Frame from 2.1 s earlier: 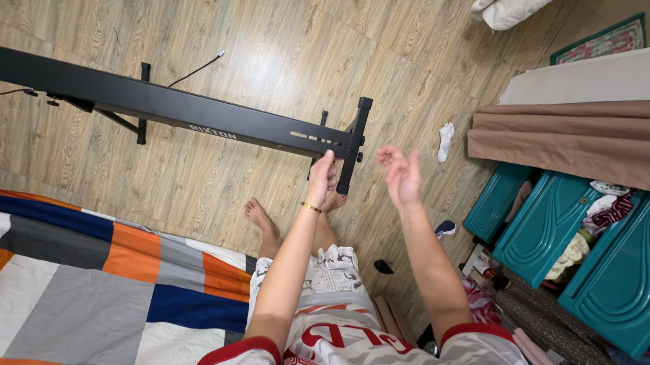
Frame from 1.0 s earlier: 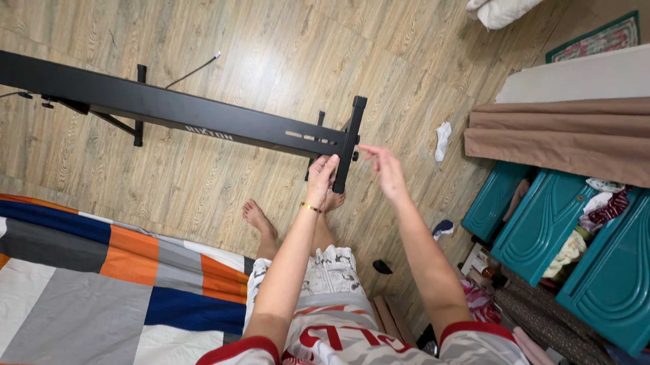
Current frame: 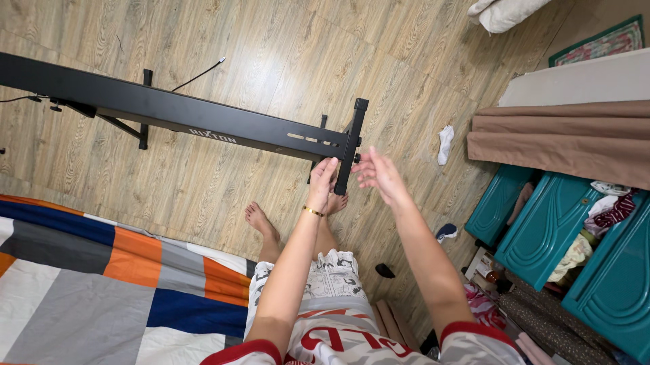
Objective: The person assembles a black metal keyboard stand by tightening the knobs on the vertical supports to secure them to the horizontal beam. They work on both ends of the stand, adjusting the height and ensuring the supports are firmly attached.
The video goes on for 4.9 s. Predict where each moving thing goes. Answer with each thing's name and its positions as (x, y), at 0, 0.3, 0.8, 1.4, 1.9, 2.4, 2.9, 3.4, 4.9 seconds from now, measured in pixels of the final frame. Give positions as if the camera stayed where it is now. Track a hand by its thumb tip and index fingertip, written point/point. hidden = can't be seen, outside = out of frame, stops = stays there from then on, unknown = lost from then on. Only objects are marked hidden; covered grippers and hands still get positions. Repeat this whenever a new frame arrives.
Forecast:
right hand: (372, 149)/(360, 160) (363, 165)/(369, 158) (360, 166)/(360, 154) (371, 144)/(365, 174) (372, 145)/(357, 166) (368, 147)/(361, 156) (360, 163)/(360, 160) (371, 147)/(357, 174) (367, 157)/(371, 146)

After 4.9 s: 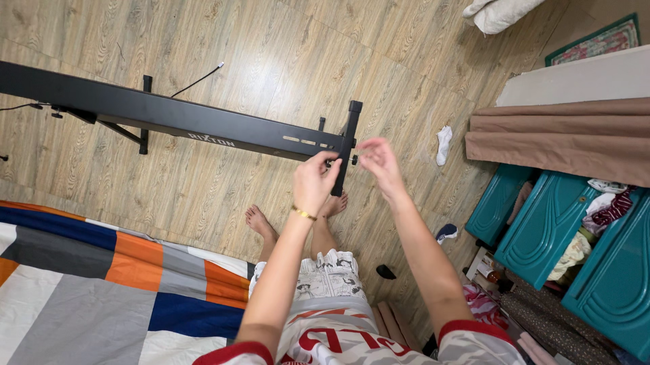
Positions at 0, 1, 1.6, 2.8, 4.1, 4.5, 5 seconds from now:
bunch of black-headed silver screws: (328, 163) (326, 183) (325, 168) hidden hidden hidden hidden
left hand: (340, 160)/(335, 158) (315, 163)/(339, 150) (325, 159)/(324, 163) (333, 152)/(336, 161) (330, 142)/(331, 158) stops
right hand: (362, 157)/(366, 146) (355, 164)/(356, 154) (355, 163)/(358, 154) (359, 135)/(352, 145) (345, 133)/(349, 145) (350, 139)/(350, 148) (351, 144)/(359, 137)

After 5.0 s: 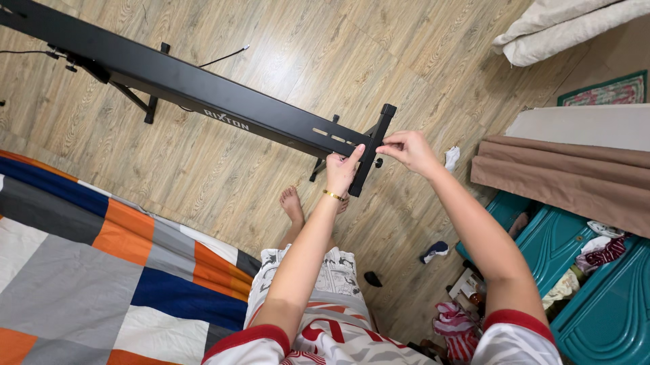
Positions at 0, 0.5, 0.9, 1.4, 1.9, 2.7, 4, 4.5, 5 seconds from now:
right hand: (379, 151)/(387, 146) (384, 140)/(381, 151) (383, 145)/(381, 151) (376, 152)/(385, 143) (379, 142)/(375, 147) (391, 130)/(381, 140) (384, 145)/(385, 135) (380, 154)/(380, 146) (378, 143)/(372, 147)

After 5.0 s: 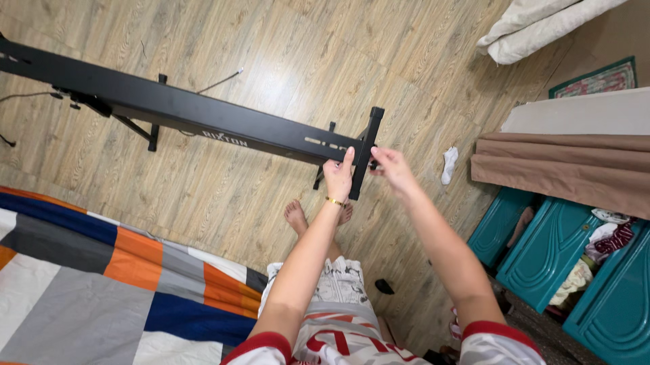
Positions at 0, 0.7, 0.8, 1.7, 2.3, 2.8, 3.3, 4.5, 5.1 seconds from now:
right hand: (374, 151)/(368, 155) (385, 145)/(381, 154) (389, 140)/(385, 139) (383, 164)/(376, 159) (384, 165)/(377, 141) (382, 156)/(377, 137) (381, 156)/(378, 143) (365, 164)/(379, 140) (364, 171)/(370, 163)

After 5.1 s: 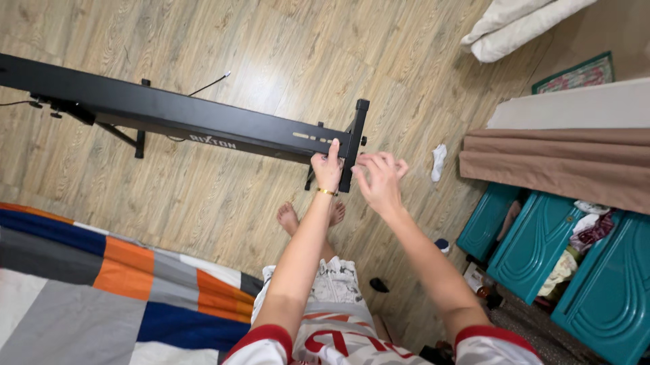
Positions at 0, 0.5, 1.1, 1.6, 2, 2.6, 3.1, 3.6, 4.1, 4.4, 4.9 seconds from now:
right hand: (354, 172)/(360, 164) (364, 158)/(364, 145) (373, 159)/(378, 147) (366, 142)/(359, 143) (364, 150)/(364, 140) (358, 141)/(358, 135) (353, 143)/(355, 134) (357, 149)/(364, 135) (364, 147)/(365, 138) (364, 131)/(364, 148) (363, 126)/(364, 147)

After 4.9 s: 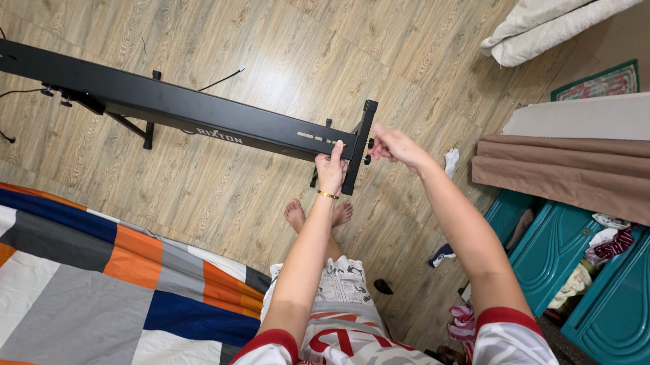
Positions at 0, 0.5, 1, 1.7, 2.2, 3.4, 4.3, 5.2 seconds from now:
right hand: (377, 128)/(377, 149) (384, 121)/(375, 144) (379, 141)/(384, 126) (374, 131)/(370, 147) (376, 124)/(373, 150) (380, 138)/(381, 134) (377, 138)/(376, 139) (373, 143)/(375, 135)

